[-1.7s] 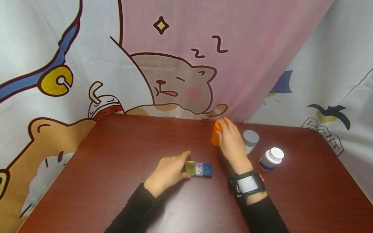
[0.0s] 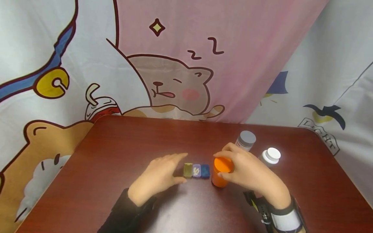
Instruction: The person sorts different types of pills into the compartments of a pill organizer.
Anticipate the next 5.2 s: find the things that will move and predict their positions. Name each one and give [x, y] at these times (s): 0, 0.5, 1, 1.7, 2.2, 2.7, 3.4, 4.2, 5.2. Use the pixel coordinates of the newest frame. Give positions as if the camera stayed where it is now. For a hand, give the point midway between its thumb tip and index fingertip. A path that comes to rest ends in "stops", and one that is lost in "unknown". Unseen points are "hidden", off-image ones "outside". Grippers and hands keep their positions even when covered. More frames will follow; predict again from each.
orange pill bottle: [221, 175] [206, 201] [199, 202] [200, 198] [202, 196] stops
orange bottle cap: [224, 164] [208, 194] [201, 198] [203, 193] [203, 191] [204, 190] [204, 192] [205, 192] [203, 189]
left hand: [187, 170] [210, 202] [205, 210] [204, 208] [205, 204] [205, 203] [205, 205] [204, 206] [203, 203]
right hand: [216, 167] [201, 200] [194, 202] [195, 196] [194, 194] [196, 192] [198, 198] [195, 196] [197, 195]

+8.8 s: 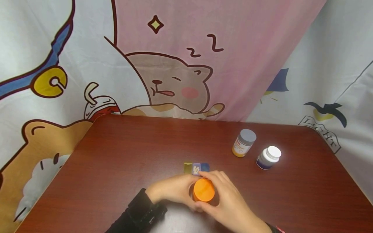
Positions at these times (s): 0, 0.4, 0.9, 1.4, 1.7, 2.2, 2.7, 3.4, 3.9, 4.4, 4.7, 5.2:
orange bottle cap: [204, 190] [204, 190] [205, 190] [204, 190] [204, 191] [205, 189] [204, 189] [205, 189] [206, 189] [220, 184] [232, 194] [235, 198]
right hand: [195, 191] [198, 192] [201, 192] [201, 193] [201, 193] [201, 189] [201, 195] [196, 191] [201, 192] [214, 188] [227, 201] [240, 205]

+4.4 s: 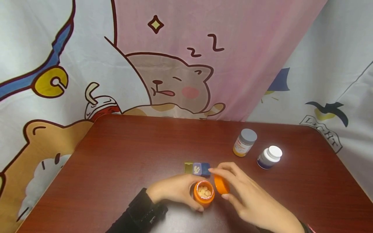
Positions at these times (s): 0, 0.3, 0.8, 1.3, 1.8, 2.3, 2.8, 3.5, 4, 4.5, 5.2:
orange pill bottle: [203, 195] [204, 194] [204, 195] [203, 196] [203, 196] [203, 196] [203, 196] [208, 172] [204, 163] [203, 165] [199, 164]
orange bottle cap: [221, 184] [233, 194] [235, 198] [244, 194] [244, 191] [249, 190] stops
left hand: [206, 205] [207, 205] [206, 205] [193, 190] [182, 173] [186, 165] [186, 161] [185, 161] [184, 159] stops
right hand: [214, 187] [228, 201] [241, 205] [249, 200] [244, 199] [209, 196] [200, 200] [205, 177] [200, 166] stops

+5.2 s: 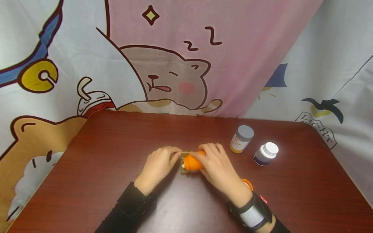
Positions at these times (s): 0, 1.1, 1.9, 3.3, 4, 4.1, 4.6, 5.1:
orange pill bottle: [196, 161] [199, 167] [202, 192] stops
orange bottle cap: [247, 186] [247, 186] [247, 186] [243, 188] [243, 187] [242, 187] [227, 173] [206, 182]
left hand: [179, 155] [180, 156] [186, 161] [205, 198] stops
right hand: [195, 162] [198, 170] [199, 196] [238, 191] [243, 194] [242, 191] [222, 174] [206, 188]

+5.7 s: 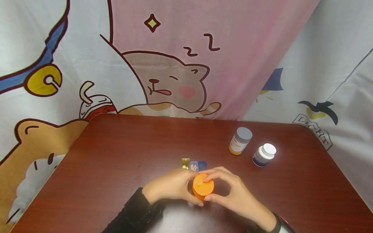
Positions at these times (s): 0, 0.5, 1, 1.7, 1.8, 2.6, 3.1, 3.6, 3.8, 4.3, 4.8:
right hand: [204, 192] [204, 190] [205, 188] [202, 187] [202, 187] [205, 187] [204, 189] [198, 188] [197, 188] [199, 185] [218, 181]

